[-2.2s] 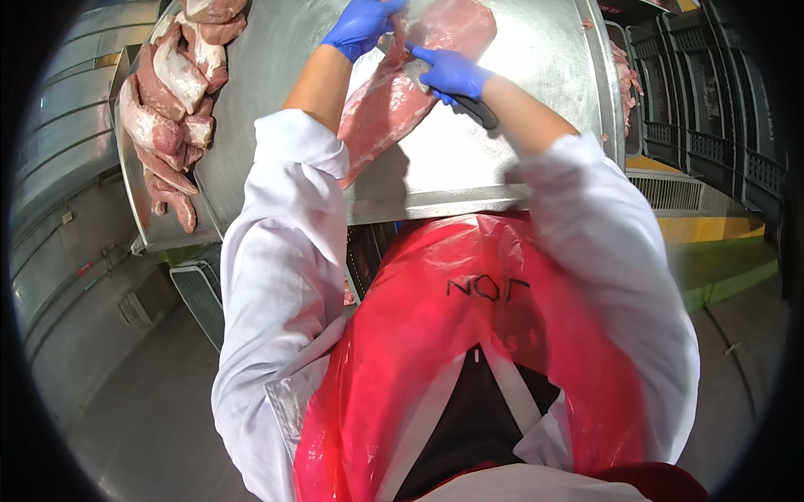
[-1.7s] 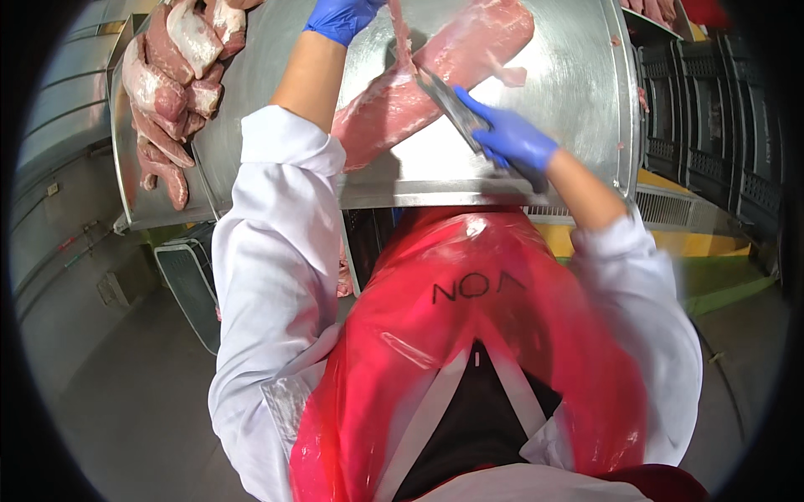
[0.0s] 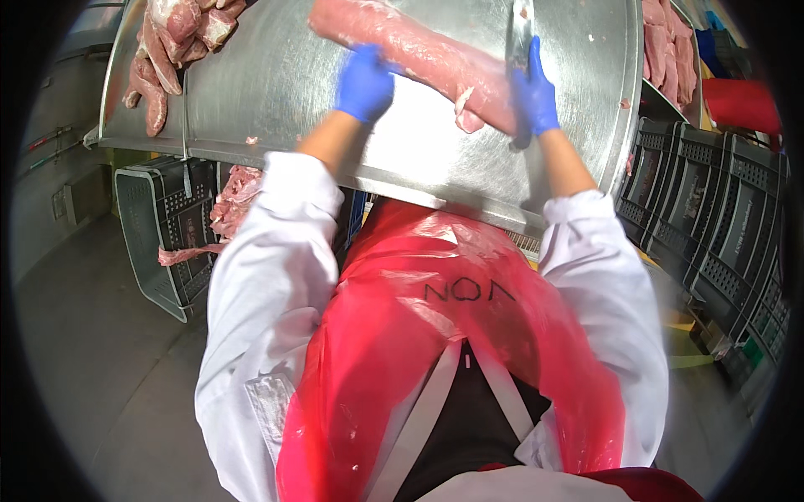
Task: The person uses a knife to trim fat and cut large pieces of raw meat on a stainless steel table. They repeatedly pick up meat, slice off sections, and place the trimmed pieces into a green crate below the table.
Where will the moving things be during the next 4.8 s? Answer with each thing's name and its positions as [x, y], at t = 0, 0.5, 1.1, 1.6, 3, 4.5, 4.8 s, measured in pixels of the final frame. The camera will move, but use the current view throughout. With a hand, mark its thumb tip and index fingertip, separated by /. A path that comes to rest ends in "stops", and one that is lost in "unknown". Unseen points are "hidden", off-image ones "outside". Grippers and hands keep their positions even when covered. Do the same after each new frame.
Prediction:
large black-handled knife: [521, 56] [514, 73] [409, 25] [414, 31] [418, 10] [450, 92] [512, 133]
long pork loin: [421, 60] [439, 57] [439, 57] [439, 57] [441, 57] [450, 63] [450, 63]
small meat scrap: [467, 113] [295, 148] hidden hidden hidden hidden hidden
thin sinew strip: hidden hidden hidden hidden hidden [406, 77] [416, 91]
left hand: [383, 67]/[384, 56] [276, 140]/[276, 140] [269, 138]/[253, 133] [295, 117]/[283, 109] [402, 46]/[400, 37] [388, 69]/[387, 65] [381, 75]/[381, 72]
right hand: [517, 70]/[538, 40] [508, 95]/[524, 55] [431, 31]/[402, 9] [459, 43]/[424, 22] [435, 29]/outside [488, 112]/[457, 80] [543, 170]/[516, 129]

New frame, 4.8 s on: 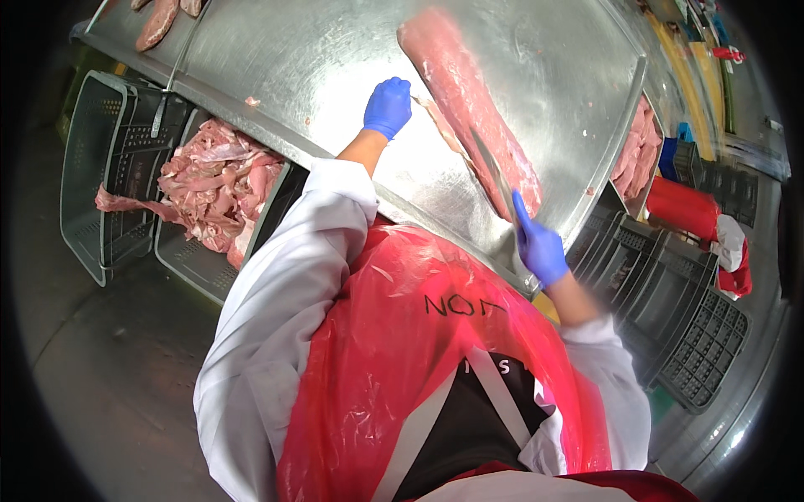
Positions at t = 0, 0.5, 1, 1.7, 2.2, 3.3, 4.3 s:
large black-handled knife: [504, 191] [491, 223] [656, 129] [514, 110] [507, 233] [496, 183] [359, 108]
honing steel: [170, 82] [170, 82] [170, 82] [170, 82] [170, 82] [170, 82] [181, 44]
thin sinew strip: [442, 125] [429, 128] [429, 128] [429, 128] [402, 106] [296, 55] hidden
left hand: [404, 93]/[405, 91] [367, 104]/[366, 103] [105, 57]/[103, 58] [369, 132]/[373, 117] [370, 98]/[375, 97] [264, 65]/[264, 66] [189, 80]/[174, 76]
right hand: [518, 227]/[511, 189] [511, 262]/[510, 229] [630, 143]/[657, 122] [506, 138]/[530, 106] [517, 257]/[518, 226] [499, 229]/[511, 196] [368, 158]/[381, 128]

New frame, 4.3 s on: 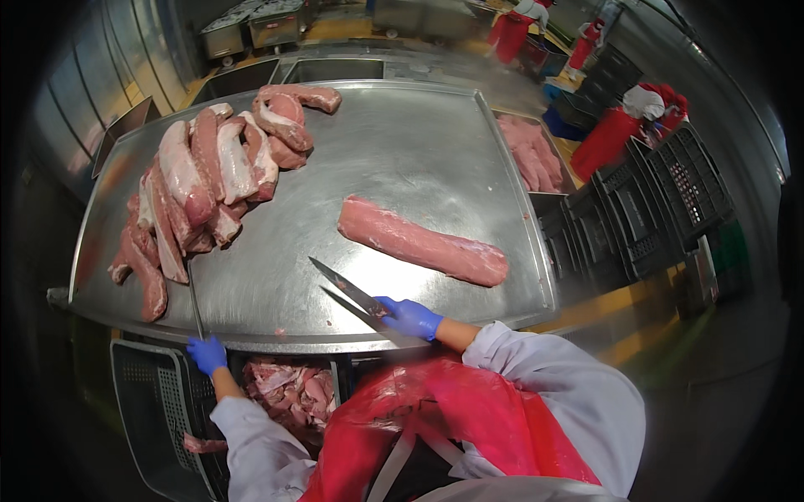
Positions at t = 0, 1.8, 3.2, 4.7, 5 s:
large black-handled knife: [358, 295] [436, 257] [541, 282] [539, 272] [509, 259]
long pork loin: [423, 245] [423, 245] [431, 249] [441, 258] [444, 258]
honing steel: [195, 307] [255, 312] [248, 263] stops
left hand: [213, 337]/[198, 336] [271, 380]/[272, 380] [464, 282]/[471, 248] [477, 252]/[469, 244] [457, 275]/[454, 249]
right hand: [386, 321]/[380, 299] [439, 282]/[432, 267] [544, 302]/[536, 305] [539, 282]/[534, 282] [508, 262]/[511, 249]

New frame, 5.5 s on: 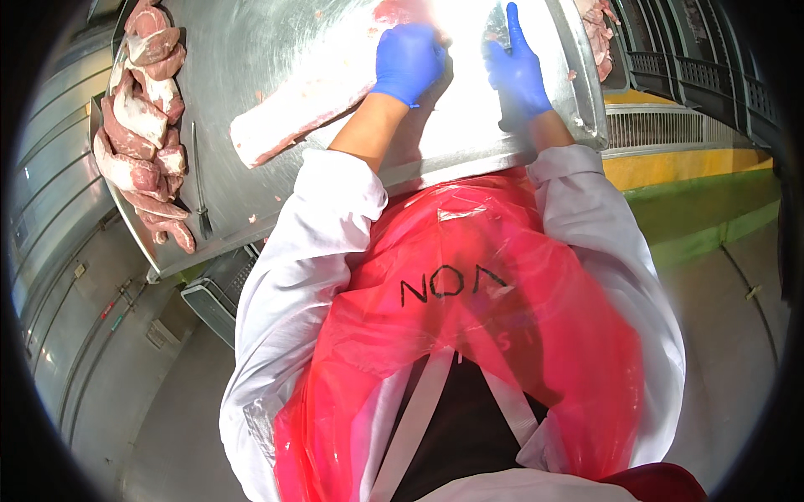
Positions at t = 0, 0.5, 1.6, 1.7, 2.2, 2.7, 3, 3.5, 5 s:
large black-handled knife: [500, 31] [459, 43] [441, 143] [483, 161] [524, 101] [434, 79] [422, 93] [420, 92] hidden
left hand: [440, 50]/[428, 45] [341, 103]/[314, 57] [346, 67]/[332, 38] [342, 69]/[329, 42] [410, 39]/[398, 42] [409, 28]/[396, 38] outside/[386, 10] [430, 1]/[429, 3] unknown
right hand: [490, 48]/[501, 13] [457, 49]/[475, 8] [436, 170]/[465, 126] [476, 175]/[511, 132] [509, 114]/[541, 78] [429, 88]/[439, 42] [420, 98]/[421, 70] [414, 96]/[410, 96] [345, 137]/[327, 112]

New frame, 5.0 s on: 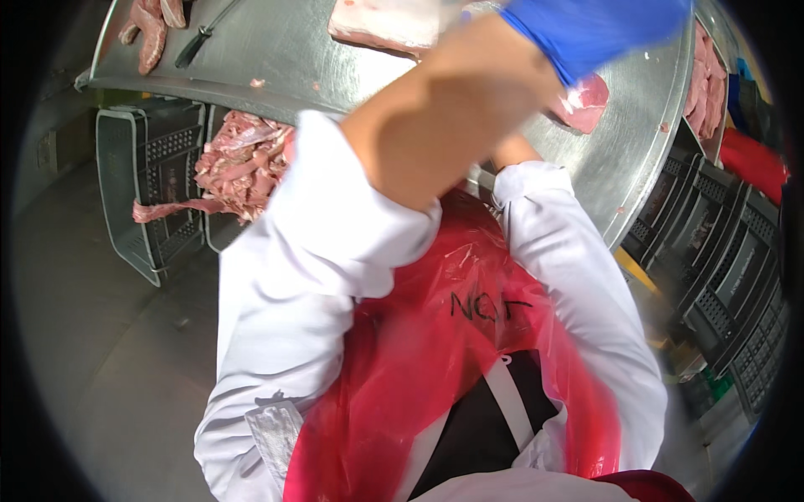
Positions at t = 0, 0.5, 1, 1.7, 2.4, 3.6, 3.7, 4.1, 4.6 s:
large black-handled knife: hidden [400, 51] [363, 59] [318, 22] [492, 19] [331, 61] [325, 85] [509, 100] [591, 221]
broad sheet of pork fat: hidden hidden hidden hidden hidden [458, 85] [459, 86] [450, 78] [521, 83]
pale strip of fat: hidden hidden hidden hidden hidden hidden hidden [367, 55] [378, 77]
right hand: [441, 99]/[443, 65] [401, 88]/[419, 44] [367, 59]/[377, 24] [323, 65]/[329, 31] [502, 11]/outside [366, 81]/[339, 49] [359, 99]/[333, 71] [517, 159]/[529, 111] [578, 243]/[606, 218]

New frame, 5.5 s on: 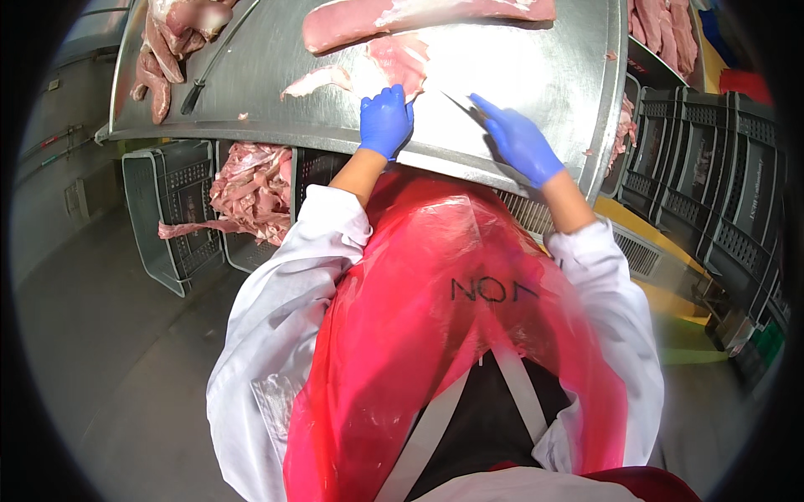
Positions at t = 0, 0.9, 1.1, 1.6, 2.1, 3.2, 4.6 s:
large black-handled knife: [472, 114] [444, 90] [447, 84] [436, 77] [447, 102] [515, 150] [490, 1]
broad sheet of pork fat: [398, 63] [416, 85] [428, 89] [413, 64] [426, 90] [358, 70] hidden
thin slice of lean meat: hidden [414, 53] [414, 53] [414, 53] [414, 53] [414, 53] [231, 138]
left hand: [404, 106]/[399, 97] [389, 106]/[387, 103] [405, 115]/[404, 114] [422, 78]/[421, 68] [432, 101]/[429, 95] [360, 61]/[364, 55] [237, 135]/[233, 139]
right hand: [489, 127]/[478, 97] [481, 115]/[470, 88] [478, 115]/[472, 86] [455, 100]/[455, 76] [469, 127]/[469, 100] [546, 167]/[530, 166] [498, 21]/outside

